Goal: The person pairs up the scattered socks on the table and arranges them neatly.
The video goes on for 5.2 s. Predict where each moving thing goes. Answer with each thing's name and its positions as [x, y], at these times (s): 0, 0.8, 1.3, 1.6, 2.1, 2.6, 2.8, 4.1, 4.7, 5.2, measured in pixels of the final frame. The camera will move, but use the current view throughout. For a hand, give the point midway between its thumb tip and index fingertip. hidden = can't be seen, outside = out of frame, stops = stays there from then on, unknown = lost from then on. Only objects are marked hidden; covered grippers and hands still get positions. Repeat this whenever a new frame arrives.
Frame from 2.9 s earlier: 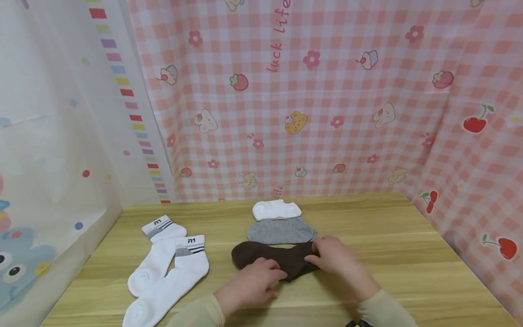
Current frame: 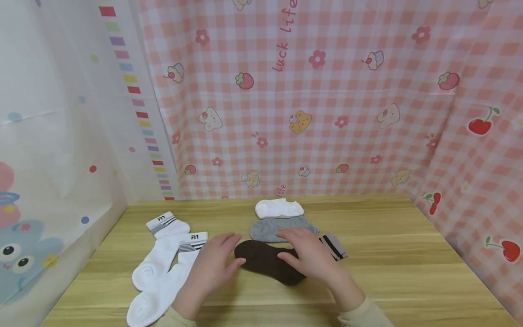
white sock with striped cuff: [170, 286] [170, 286] [170, 286] [170, 286] [189, 270] [195, 271] [197, 270] [191, 280] stops
left hand: [242, 243] [213, 241] [199, 246] [196, 251] [198, 271] [207, 272] [211, 272] [176, 270] [166, 279] [161, 286]
right hand: [275, 241] [250, 246] [236, 253] [228, 252] [223, 250] [220, 246] [220, 245] [218, 240] [215, 241] [214, 241]

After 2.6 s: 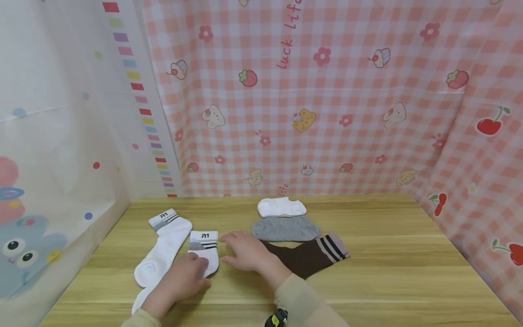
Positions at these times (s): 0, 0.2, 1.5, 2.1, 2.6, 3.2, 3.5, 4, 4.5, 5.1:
white sock with striped cuff: [196, 271] [199, 270] [192, 279] [193, 278] [192, 279] [193, 279] [193, 279] [193, 281] [193, 282] [192, 277]
left hand: [209, 270] [213, 271] [178, 268] [168, 276] [163, 283] [164, 284] [164, 283] [163, 284] [163, 284] [158, 271]
right hand: [222, 245] [222, 243] [220, 239] [217, 239] [216, 239] [217, 241] [217, 243] [218, 245] [218, 238] [221, 234]

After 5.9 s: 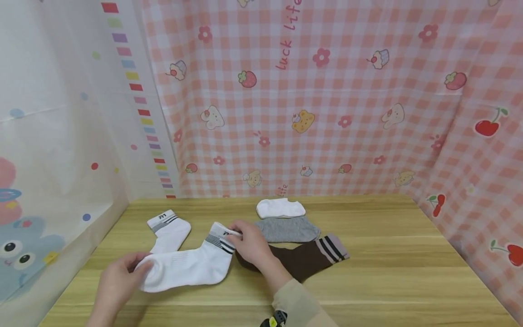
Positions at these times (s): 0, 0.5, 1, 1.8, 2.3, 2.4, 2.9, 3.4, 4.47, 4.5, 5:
white sock with striped cuff: [191, 267] [198, 262] [211, 255] [256, 262] [270, 272] [271, 274] [283, 282] [287, 293] [284, 303] stops
left hand: [156, 255] [162, 246] [177, 238] [218, 242] [233, 250] [235, 251] [246, 260] [248, 270] [241, 270] stops
right hand: [228, 230] [236, 226] [252, 222] [294, 234] [309, 245] [311, 247] [321, 254] [324, 264] [326, 288] [327, 288] [331, 289]

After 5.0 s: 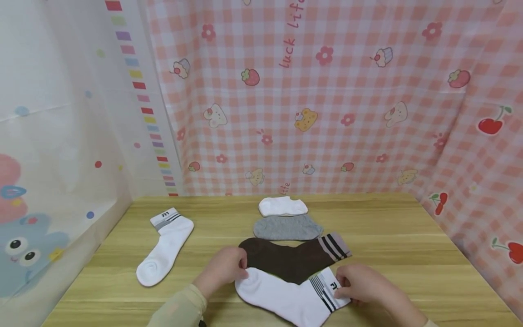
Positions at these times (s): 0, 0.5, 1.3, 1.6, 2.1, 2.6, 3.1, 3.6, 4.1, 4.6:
left hand: [245, 268] [238, 268] [222, 251] [213, 248] [197, 241] [187, 238] [184, 237] [187, 246] [188, 250] [191, 253]
right hand: [334, 287] [335, 286] [319, 257] [312, 252] [300, 244] [281, 237] [268, 234] [260, 235] [254, 232] [248, 230]

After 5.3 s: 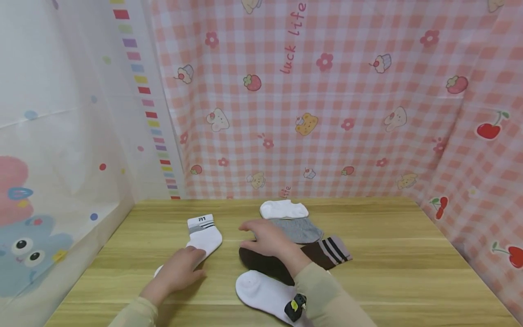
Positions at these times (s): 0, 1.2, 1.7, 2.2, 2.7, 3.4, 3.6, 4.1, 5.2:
white sock with striped cuff: [197, 248] [209, 257] [208, 258] [207, 257] [206, 257] [207, 251] [207, 249] [208, 250] [202, 251]
left hand: [207, 262] [203, 255] [187, 255] [177, 265] [175, 272] [179, 258] [179, 254] [177, 247] [167, 235]
right hand: [240, 233] [232, 232] [230, 230] [230, 228] [229, 227] [231, 226] [232, 224] [233, 219] [235, 224]

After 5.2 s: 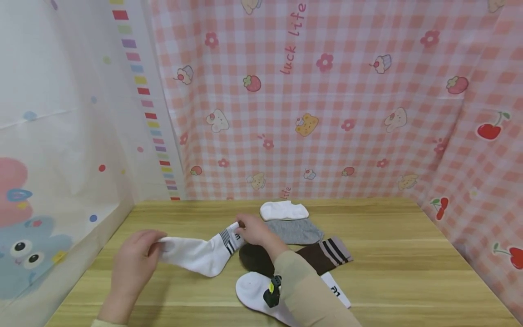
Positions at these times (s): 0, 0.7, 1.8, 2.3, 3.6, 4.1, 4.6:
white sock with striped cuff: [202, 255] [202, 242] [240, 241] [261, 250] [286, 294] [288, 301] hidden
left hand: [166, 236] [168, 231] [198, 227] [219, 234] [248, 262] [247, 272] unknown
right hand: [235, 225] [238, 208] [274, 202] [294, 208] [318, 260] [322, 270] unknown

